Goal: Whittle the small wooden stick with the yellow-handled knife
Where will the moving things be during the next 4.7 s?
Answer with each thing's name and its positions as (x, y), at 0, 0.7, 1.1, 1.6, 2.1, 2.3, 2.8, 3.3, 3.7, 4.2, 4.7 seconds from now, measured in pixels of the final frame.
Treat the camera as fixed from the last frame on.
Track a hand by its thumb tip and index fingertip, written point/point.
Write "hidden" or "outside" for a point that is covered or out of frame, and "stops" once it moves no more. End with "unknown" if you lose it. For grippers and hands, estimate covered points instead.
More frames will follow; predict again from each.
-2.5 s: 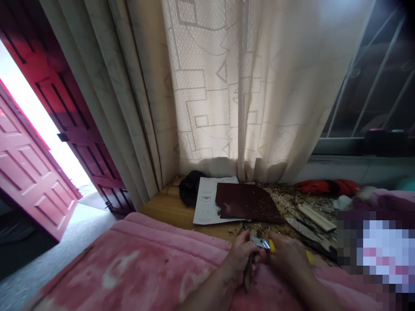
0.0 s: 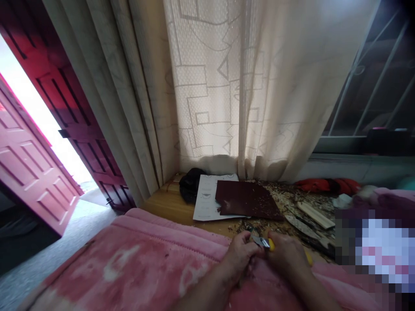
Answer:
carved wooden fish: (246, 263) (247, 264) (247, 264) (247, 262) (276, 278) (256, 268) (247, 261) stops
left hand: (262, 250)/(260, 244) (262, 251)/(261, 245) (264, 250)/(261, 244) (263, 250)/(261, 244) (288, 286)/(283, 276) (273, 265)/(271, 262) (260, 249)/(260, 245) (261, 251)/(259, 244) (262, 249)/(259, 244) stops
right hand: (266, 243)/(270, 246) (265, 245)/(270, 243) (264, 244)/(270, 243) (265, 244)/(270, 243) (270, 240)/(271, 239) (273, 234)/(274, 236) (269, 237)/(272, 241) (266, 243)/(270, 245) (265, 245)/(270, 246) stops

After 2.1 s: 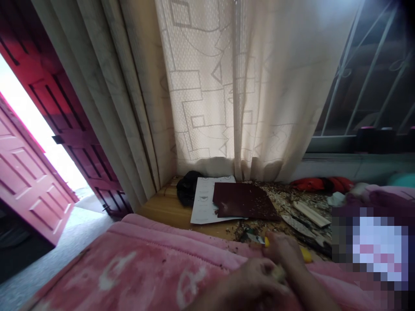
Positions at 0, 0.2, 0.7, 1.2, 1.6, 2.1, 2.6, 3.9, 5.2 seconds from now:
carved wooden fish: (272, 279) (254, 269) (244, 263) (243, 264) stops
left hand: (284, 286)/(279, 276) (269, 265)/(267, 262) (257, 250)/(257, 246) (258, 252)/(256, 245) (259, 250)/(256, 245) (258, 250)/(257, 245) (259, 249)/(257, 245) (259, 249)/(255, 246) (260, 255)/(257, 251)
right hand: (267, 241)/(268, 240) (270, 235)/(271, 237) (266, 238)/(270, 242) (263, 244)/(268, 246) (262, 246)/(268, 247) (259, 245)/(267, 246) (260, 245)/(267, 246) (266, 243)/(268, 245) (267, 242)/(271, 243)

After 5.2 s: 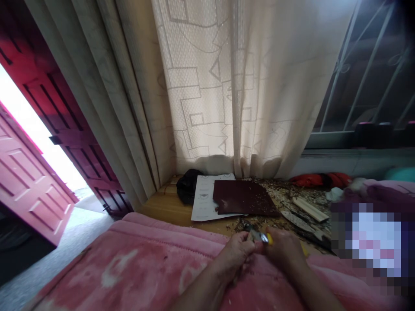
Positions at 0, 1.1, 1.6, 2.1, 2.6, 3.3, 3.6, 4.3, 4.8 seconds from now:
yellow-handled utility knife: (278, 243) (276, 245) (276, 246) (276, 244) (277, 244) (285, 238) (285, 239) (279, 243) (275, 244)
right hand: (267, 237)/(271, 238) (266, 241)/(267, 242) (265, 240)/(267, 242) (261, 241)/(268, 240) (259, 240)/(267, 239) (275, 233)/(275, 235) (275, 233)/(275, 236) (268, 238)/(269, 240) (264, 240)/(266, 241)

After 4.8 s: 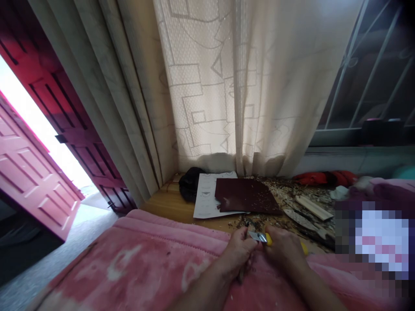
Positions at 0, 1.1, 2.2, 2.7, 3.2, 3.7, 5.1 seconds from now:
yellow-handled utility knife: (277, 242) (278, 242) (280, 240) (276, 244) (276, 244) (276, 243) (285, 238)
right hand: (266, 238)/(267, 238) (262, 240)/(269, 238) (267, 237)/(270, 238) (267, 240)/(266, 242) (267, 239)/(266, 241) (263, 240)/(267, 239) (273, 231)/(274, 233)

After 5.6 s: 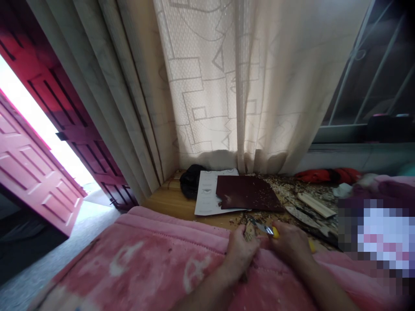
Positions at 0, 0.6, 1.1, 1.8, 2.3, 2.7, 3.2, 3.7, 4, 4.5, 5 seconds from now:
left hand: (258, 240)/(256, 234) (262, 242)/(259, 235) (264, 241)/(259, 239) (260, 244)/(258, 240) (264, 241)/(259, 237) (260, 242)/(258, 237) (262, 242)/(259, 239) (262, 242)/(259, 239) (263, 242)/(261, 240) stops
right hand: (271, 231)/(274, 234) (268, 236)/(267, 237) (267, 236)/(268, 237) (276, 230)/(278, 231) (270, 233)/(273, 235) (269, 235)/(269, 236) (269, 236)/(269, 237) (269, 237)/(269, 237) stops

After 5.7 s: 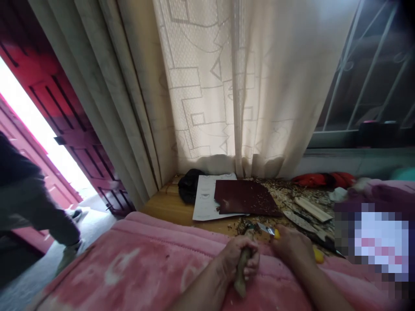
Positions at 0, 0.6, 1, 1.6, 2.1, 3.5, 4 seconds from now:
carved wooden fish: (242, 269) (245, 260) (246, 258) (248, 262) (251, 263) (246, 265) (245, 264)
yellow-handled utility knife: (287, 239) (288, 238) (287, 239) (286, 238) (288, 238) (279, 245) (277, 245)
left hand: (253, 247)/(250, 257) (258, 241)/(259, 240) (254, 240)/(257, 242) (260, 240)/(257, 241) (266, 253)/(262, 243) (264, 247)/(261, 244) (262, 250)/(261, 247)
right hand: (277, 235)/(276, 235) (275, 231)/(277, 235) (276, 232)/(277, 235) (277, 231)/(278, 235) (276, 230)/(278, 234) (269, 241)/(270, 244) (268, 242)/(268, 243)

